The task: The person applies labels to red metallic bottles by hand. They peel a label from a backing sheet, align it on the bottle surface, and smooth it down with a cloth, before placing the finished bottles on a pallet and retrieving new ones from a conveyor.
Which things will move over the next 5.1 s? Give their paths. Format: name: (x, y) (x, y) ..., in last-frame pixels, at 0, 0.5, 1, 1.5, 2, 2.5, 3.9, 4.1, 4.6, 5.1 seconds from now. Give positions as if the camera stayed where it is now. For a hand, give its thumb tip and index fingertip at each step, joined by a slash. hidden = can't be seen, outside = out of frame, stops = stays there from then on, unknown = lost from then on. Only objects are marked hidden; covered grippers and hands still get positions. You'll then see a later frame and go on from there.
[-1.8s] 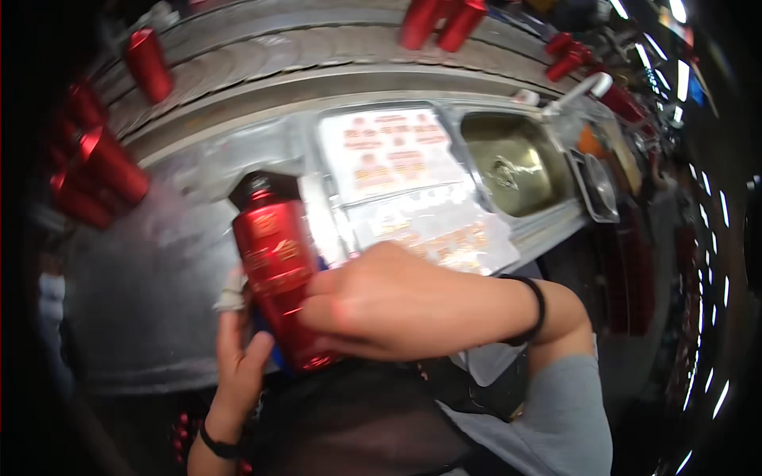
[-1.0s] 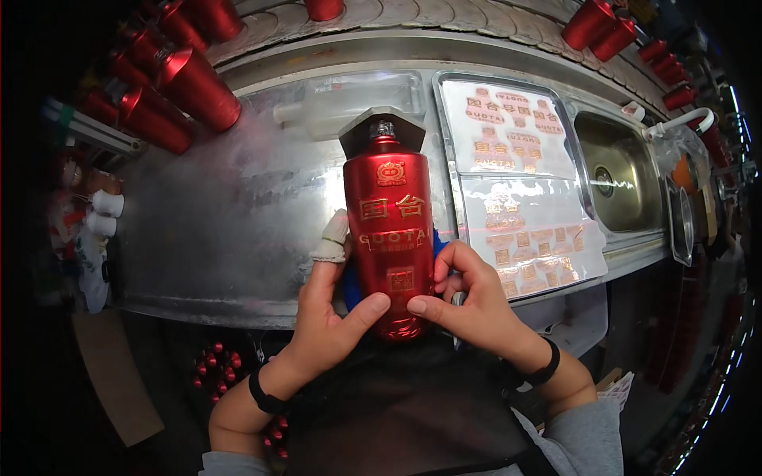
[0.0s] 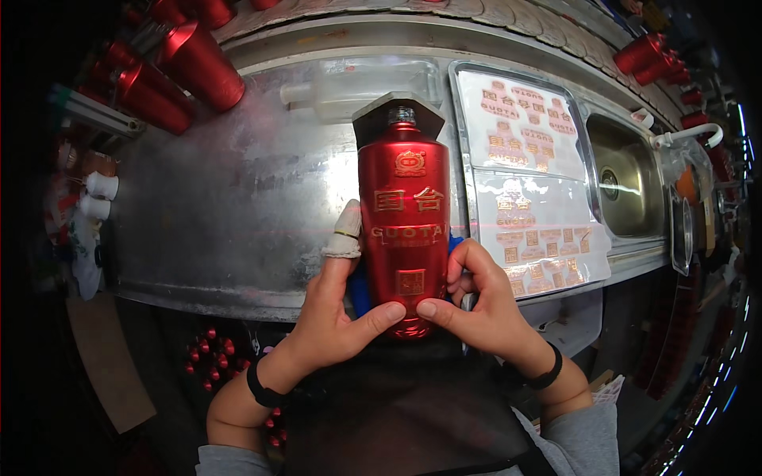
left hand: (404, 308)/(354, 206) (404, 305)/(355, 207) (403, 305)/(354, 206) (399, 306)/(355, 207) (401, 304)/(354, 206) (401, 305)/(355, 206) (406, 263)/(360, 184) (389, 275)/(351, 199) (396, 297)/(359, 211) (412, 307)/(357, 214)
right hand: (418, 309)/(452, 281) (420, 307)/(452, 280) (418, 307)/(453, 279) (419, 309)/(451, 276) (420, 307)/(452, 279) (417, 308)/(449, 276) (423, 266)/(456, 271) (442, 272)/(456, 275) (431, 295)/(454, 280) (485, 275)/(502, 235)

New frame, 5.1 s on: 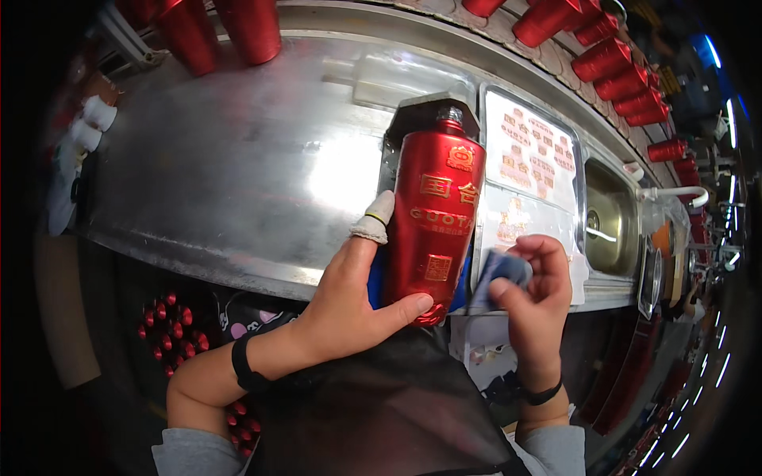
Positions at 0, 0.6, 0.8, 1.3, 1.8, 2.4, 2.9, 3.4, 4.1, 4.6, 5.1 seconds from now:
small blue-grey squeegee: (500, 277) (478, 286) (455, 329) (426, 292) (491, 292) (478, 304) (481, 302) (479, 299) (465, 275) (448, 346) hidden
left hand: (429, 300)/(392, 198) (427, 301)/(392, 194) (410, 300)/(399, 198) (388, 282)/(387, 200) (407, 288)/(391, 203) (427, 295)/(436, 255) (425, 308)/(432, 273) (378, 318)/(375, 277) (395, 321)/(400, 283) (376, 316)/(373, 284) (465, 112)/(462, 132)
right hand: (499, 280)/(518, 246) (483, 290)/(483, 266) (469, 347)/(460, 328) (429, 344)/(419, 323) (474, 292)/(494, 281) (470, 299)/(491, 285) (473, 296)/(492, 283) (472, 292)/(491, 278) (465, 289)/(476, 274) (451, 340)/(454, 324) (433, 304)/(463, 252)

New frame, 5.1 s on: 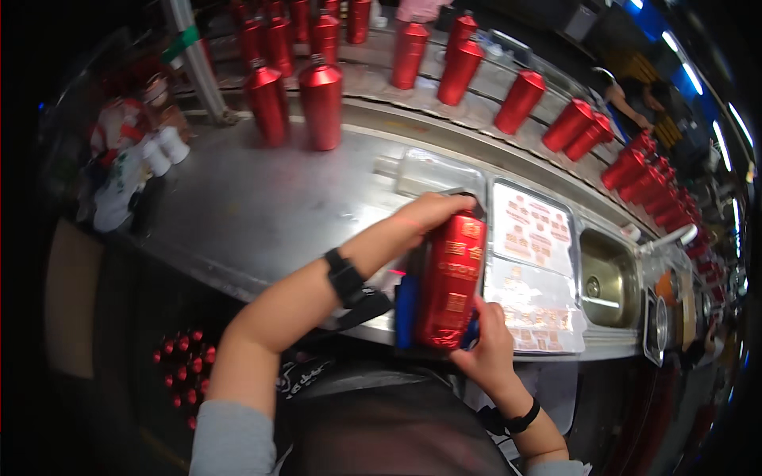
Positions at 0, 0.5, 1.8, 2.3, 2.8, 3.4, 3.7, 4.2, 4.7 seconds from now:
red bottle with gold labels: (451, 276) (336, 314) (262, 412) outside outside stops
left hand: (475, 200)/(474, 215) (278, 240)/(281, 242) (254, 419)/(252, 424) outside outside outside outside outside outside
right hand: (453, 343)/(476, 300) (409, 365)/(392, 301) (313, 307)/(277, 274) (298, 323)/(264, 295) (317, 299)/(289, 271) (344, 291)/(318, 263) (342, 301)/(320, 271) (346, 296)/(329, 266) (348, 290)/(330, 261)

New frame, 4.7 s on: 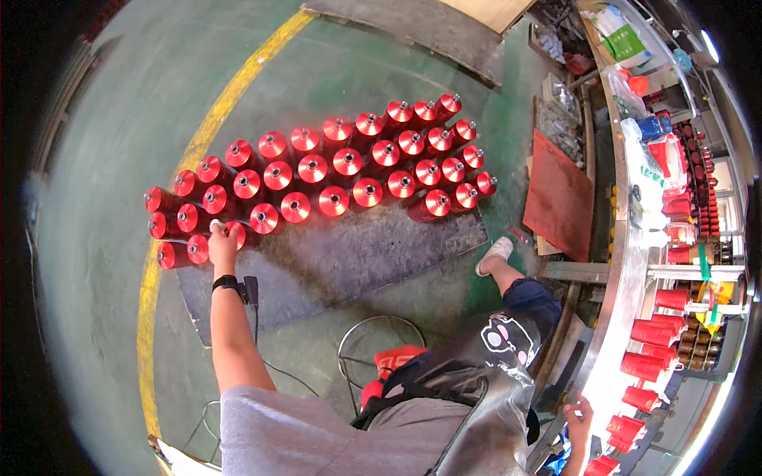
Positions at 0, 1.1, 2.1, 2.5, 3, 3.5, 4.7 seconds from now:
red metallic bottle: (348, 163) (348, 163) (367, 152) (372, 150) (387, 152) stops
red metallic bottle: (368, 193) (368, 193) (368, 193) (368, 193) (371, 184) (376, 183) (388, 184)
left hand: (232, 225)/(218, 225) (328, 191)/(321, 178) (368, 150)/(367, 143) (371, 151)/(367, 143) (385, 187)/(384, 174) (386, 186)/(387, 173) (359, 193)/(347, 183)

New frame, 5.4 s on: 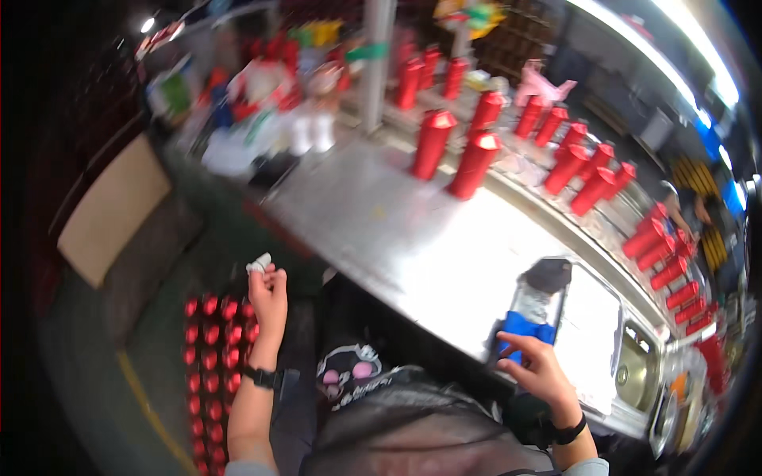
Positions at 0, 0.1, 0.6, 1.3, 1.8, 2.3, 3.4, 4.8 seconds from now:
plain red metallic bottle: (432, 144) (432, 144) (432, 144) (459, 213) (543, 331) (512, 323) (487, 308) (487, 308)
plain red metallic bottle: hidden hidden hidden (524, 93) (524, 93) (524, 93) (524, 93) (538, 138)
plain red metallic bottle: hidden hidden (591, 133) (591, 133) (591, 133) (591, 133) (560, 150) (594, 196)
left hand: (280, 273)/(269, 259) (322, 247)/(313, 226) (443, 108)/(411, 92) (465, 148)/(467, 151) (584, 275)/(579, 277) (568, 284)/(538, 274) (473, 187)/(469, 188) (547, 123)/(536, 123)
right hand: (503, 364)/(505, 336) (514, 366)/(518, 338) (560, 368)/(565, 348) (552, 338)/(571, 300) (556, 384)/(570, 325) (520, 370)/(565, 314) (552, 154)/(581, 149) (594, 189)/(612, 194)

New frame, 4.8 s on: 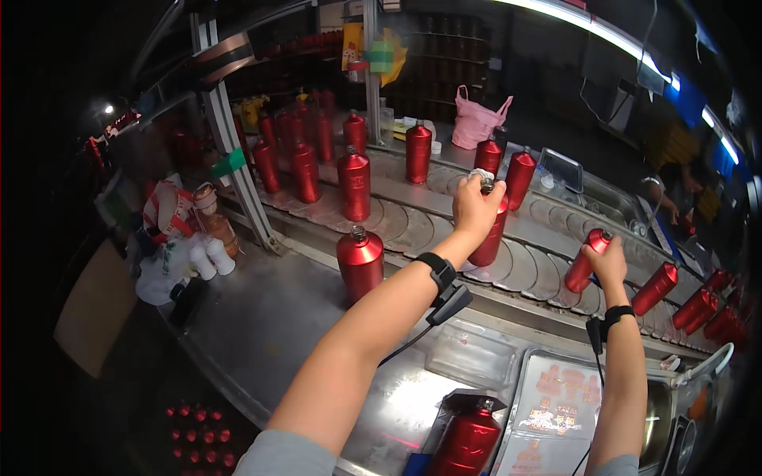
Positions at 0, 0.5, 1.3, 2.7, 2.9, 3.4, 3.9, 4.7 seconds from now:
plain red metallic bottle: (487, 226) (487, 227) (272, 301) (254, 273) stops
plain red metallic bottle: (587, 262) (566, 281) (538, 249) (602, 268) stops
plain red metallic bottle: (355, 184) (355, 184) (355, 184) (507, 233) (514, 237) (549, 238) stops
plain red metallic bottle: (305, 171) (305, 171) (305, 171) (305, 171) (305, 171) (490, 222) (506, 227) (548, 241)
plain red metallic bottle: hidden hidden (386, 192) (386, 192) (386, 192) (436, 208) (470, 216) (522, 236)
plain red metallic bottle: hidden hidden hidden (334, 180) (334, 180) (334, 180) (334, 180) (446, 206)
left hand: (502, 184)/(487, 186) (508, 196)/(483, 186) (293, 297)/(254, 246) (411, 262)/(401, 218) (431, 258)/(415, 218) (453, 176)/(419, 164) (486, 182)/(467, 178) (458, 172)/(439, 167)
right hand: (586, 245)/(610, 241) (580, 272)/(601, 256) (493, 288)/(515, 245) (514, 220)/(544, 213) (527, 214)/(563, 189) (490, 208)/(522, 201) (523, 218)/(552, 213) (577, 239)/(599, 237)

